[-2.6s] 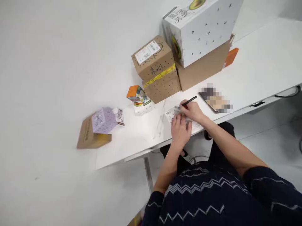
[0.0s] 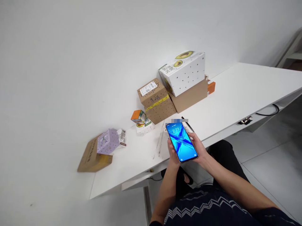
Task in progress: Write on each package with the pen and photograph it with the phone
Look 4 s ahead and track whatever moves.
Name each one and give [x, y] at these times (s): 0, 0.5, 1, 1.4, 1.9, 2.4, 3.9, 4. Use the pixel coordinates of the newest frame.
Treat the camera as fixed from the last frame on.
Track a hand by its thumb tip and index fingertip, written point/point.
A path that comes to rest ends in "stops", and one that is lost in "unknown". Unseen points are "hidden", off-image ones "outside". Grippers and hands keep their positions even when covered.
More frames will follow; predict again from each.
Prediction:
smartphone: [182, 142] [194, 131] [207, 122] stops
small white avocado-print box: [177, 133] [177, 133] [179, 133] [177, 137] [159, 152] [144, 164] [83, 155] [83, 155]
small orange box: [139, 117] [139, 117] [139, 117] [139, 117] [139, 117] [139, 117] [140, 124] hidden
left hand: [179, 142]/[178, 133] [182, 138]/[182, 136] [197, 141]/[184, 132] [200, 145]/[183, 131] [178, 159]/[167, 146] [151, 173]/[143, 164] [143, 127]/[134, 122] unknown
right hand: [185, 134]/[172, 135] [199, 124]/[184, 126] [199, 124]/[203, 117] [192, 133]/[192, 132] [174, 154]/[172, 147] [161, 160]/[157, 161] [173, 144]/[177, 150] [174, 143]/[177, 149]

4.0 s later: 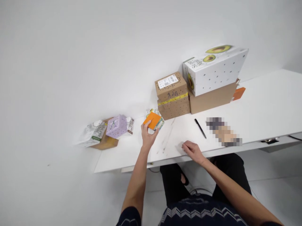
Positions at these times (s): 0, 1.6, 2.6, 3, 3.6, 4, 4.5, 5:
right hand: [183, 145]/[184, 151] [192, 135]/[189, 130] [186, 150]/[191, 136] [192, 144]/[190, 139] [194, 144]/[192, 138] [194, 145]/[196, 133] [193, 139]/[200, 126] [191, 137]/[189, 130]

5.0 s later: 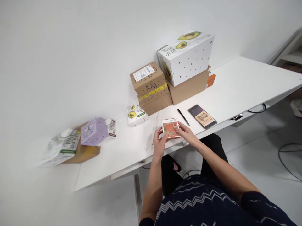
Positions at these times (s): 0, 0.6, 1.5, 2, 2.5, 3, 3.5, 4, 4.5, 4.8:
black pen: [184, 117] [183, 118] [178, 118] [179, 120] [178, 119] [177, 119] [176, 119] [182, 116] [182, 120] [180, 122]
left hand: [167, 134]/[162, 128] [166, 134]/[162, 130] [172, 135]/[172, 128] [173, 135]/[173, 128] [173, 134]/[173, 130] stops
right hand: [176, 128]/[173, 122] [184, 119]/[186, 118] [171, 120]/[171, 121] [170, 122]/[169, 122] [170, 122]/[170, 124] [169, 122]/[169, 124] [169, 123]/[169, 124] [173, 118]/[173, 121] [181, 124]/[184, 122] [185, 123]/[187, 121]

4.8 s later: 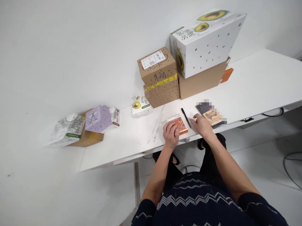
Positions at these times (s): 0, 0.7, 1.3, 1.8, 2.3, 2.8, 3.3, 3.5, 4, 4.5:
small orange box: [177, 126] [168, 129] [146, 128] [118, 113] stops
small white avocado-print box: [142, 105] [142, 105] [142, 105] [142, 105] [141, 104] [147, 131] [178, 123] [178, 123] [178, 124] [174, 118]
left hand: [177, 131]/[178, 126] [166, 129]/[162, 123] [151, 133]/[141, 127] [125, 115]/[114, 113] [152, 106]/[143, 105] [159, 136]/[150, 129] [193, 140]/[184, 126] [194, 141]/[183, 127] [171, 127]/[169, 125] [172, 131]/[164, 124]
right hand: [191, 119]/[194, 118] [206, 121]/[212, 112] [206, 122]/[212, 109] [205, 121]/[212, 111] [206, 121]/[212, 112] [209, 120]/[213, 112] [208, 122]/[212, 114] [209, 120]/[212, 114] [187, 129]/[189, 120] [189, 127]/[189, 116]

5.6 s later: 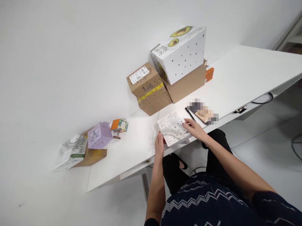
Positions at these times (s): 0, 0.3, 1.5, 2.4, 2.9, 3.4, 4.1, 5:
black pen: [191, 116] [191, 116] [190, 114] [176, 107] [173, 111] [171, 112] [181, 106] [186, 114]
small white avocado-print box: [173, 128] [169, 123] hidden [170, 128] stops
right hand: [183, 124]/[183, 121] [181, 126]/[179, 117] [186, 119]/[186, 122] [171, 111]/[169, 110] [167, 115]/[167, 116] [166, 116]/[166, 116] [174, 107]/[174, 110] [195, 115]/[203, 108]

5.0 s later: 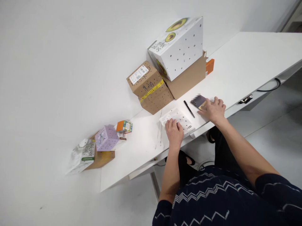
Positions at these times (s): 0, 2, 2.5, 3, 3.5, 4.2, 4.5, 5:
smartphone: [205, 106] [172, 126] [174, 127] [181, 120] [208, 104] [209, 106] stops
small white avocado-print box: [177, 124] [177, 124] [177, 124] [177, 124] [172, 127] [163, 134] [159, 139] [145, 147]
right hand: [199, 109]/[206, 101] [176, 119]/[165, 122] [176, 119]/[165, 122] [184, 113]/[173, 116] [202, 106]/[205, 99] [178, 131]/[177, 132] [171, 135]/[171, 131] [160, 144]/[153, 130]

